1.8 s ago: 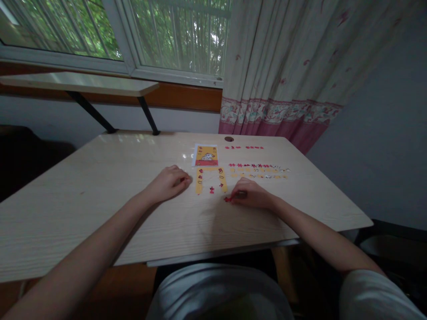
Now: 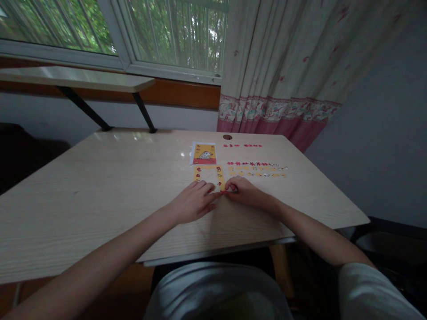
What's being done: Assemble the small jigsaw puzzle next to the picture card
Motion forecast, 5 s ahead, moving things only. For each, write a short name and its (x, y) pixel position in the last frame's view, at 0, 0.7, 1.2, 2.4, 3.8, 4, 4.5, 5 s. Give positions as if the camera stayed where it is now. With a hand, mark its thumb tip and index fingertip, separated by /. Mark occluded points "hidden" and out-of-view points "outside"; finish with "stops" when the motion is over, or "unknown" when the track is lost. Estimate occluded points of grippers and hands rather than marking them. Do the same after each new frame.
red jigsaw piece: (210, 188) (210, 188) (210, 188) (210, 188) (213, 188) (214, 188) (216, 180) (217, 181)
left hand: (215, 206)/(221, 195) (215, 206)/(221, 194) (215, 204)/(222, 194) (212, 191)/(208, 190) stops
right hand: (228, 194)/(227, 191) (230, 195)/(226, 194) (229, 195)/(226, 195) (235, 179)/(234, 181) (217, 186)/(216, 187) (215, 190)/(217, 191) (218, 180)/(218, 179) (219, 181)/(219, 181)

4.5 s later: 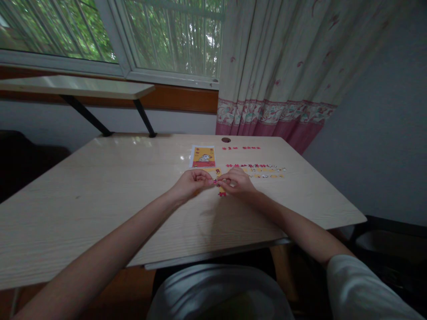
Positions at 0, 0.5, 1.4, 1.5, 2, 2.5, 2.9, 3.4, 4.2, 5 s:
red jigsaw piece: (216, 182) (217, 183) (201, 193) (197, 196) stops
right hand: (217, 182)/(217, 182) (218, 184)/(218, 184) (206, 193)/(208, 193) (202, 196)/(204, 196) (201, 197)/(203, 198) (201, 199)/(200, 199) (219, 175)/(217, 174) (219, 188)/(218, 173) (220, 193)/(218, 173) (220, 192)/(219, 174)

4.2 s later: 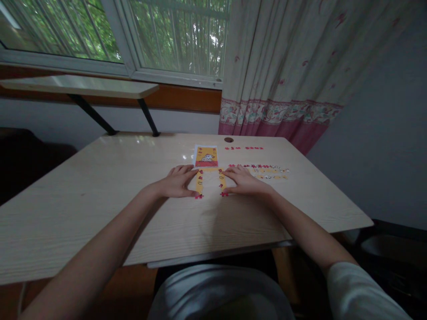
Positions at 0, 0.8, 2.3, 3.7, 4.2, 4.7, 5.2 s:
red jigsaw piece: (232, 148) (232, 148) (233, 150) (215, 179) (214, 178) (208, 190) (198, 206)
left hand: (199, 196)/(200, 171) (199, 195)/(199, 170) (193, 179)/(194, 170) (212, 181)/(213, 178) (211, 179)/(210, 177) (203, 176)/(205, 166) (195, 176)/(196, 171)
right hand: (222, 193)/(220, 173) (223, 192)/(221, 174) (236, 154)/(232, 154) (216, 180)/(217, 175) (218, 179)/(217, 179) (213, 191)/(212, 192) (203, 207)/(203, 206)

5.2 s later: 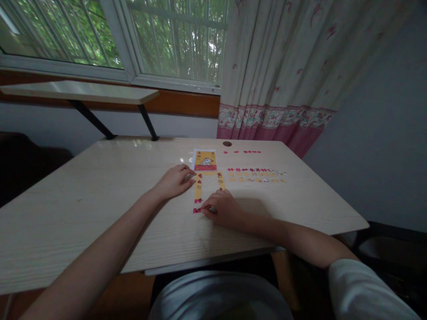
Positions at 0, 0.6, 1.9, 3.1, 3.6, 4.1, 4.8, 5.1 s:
red jigsaw piece: (255, 152) (255, 152) (255, 152) (255, 152) (254, 152) (255, 156) (250, 157) (226, 200)
right hand: (202, 211)/(202, 211) (202, 215)/(199, 214) (207, 205)/(206, 205) (252, 156)/(256, 153) (254, 156)/(255, 153) (256, 157)/(255, 156) (250, 160)/(250, 160) (229, 203)/(230, 201)

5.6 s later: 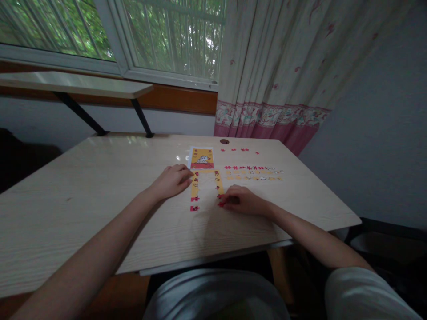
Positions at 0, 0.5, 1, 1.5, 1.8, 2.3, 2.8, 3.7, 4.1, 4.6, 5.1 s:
red jigsaw piece: (257, 153) (257, 153) (257, 153) (257, 153) (257, 153) (257, 153) (239, 156) (233, 153) stops
red jigsaw piece: (247, 149) (247, 149) (247, 149) (247, 149) (247, 149) (247, 149) (247, 149) hidden hidden hidden (239, 155)
right hand: (224, 208)/(222, 206) (225, 208)/(222, 206) (225, 206)/(222, 205) (246, 161)/(244, 160) (259, 155)/(255, 152) (258, 157)/(255, 154) (242, 161)/(237, 157) (246, 154)/(244, 153) (244, 157)/(241, 156) (241, 158)/(241, 157) (238, 154)/(240, 156)

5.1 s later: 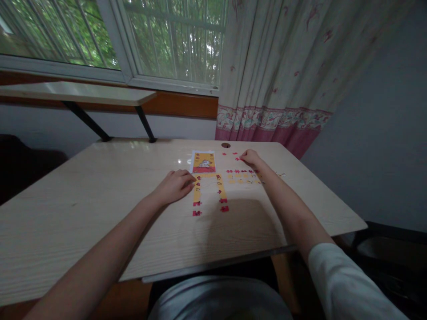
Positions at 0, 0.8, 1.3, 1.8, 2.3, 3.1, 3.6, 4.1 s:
red jigsaw piece: (224, 154) (225, 154) (226, 155) (225, 155) (218, 161) (210, 183) stops
left hand: (194, 184)/(195, 183) (193, 184)/(195, 182) (194, 184)/(196, 182) (194, 184)/(196, 182) (199, 181)/(200, 181) (208, 185)/(208, 188) (208, 187)/(208, 190) (193, 197)/(195, 181)
right hand: (240, 158)/(242, 159) (224, 155)/(225, 154) (225, 157)/(224, 155) (226, 158)/(226, 159) (220, 162)/(218, 160) (215, 185)/(213, 180) stops

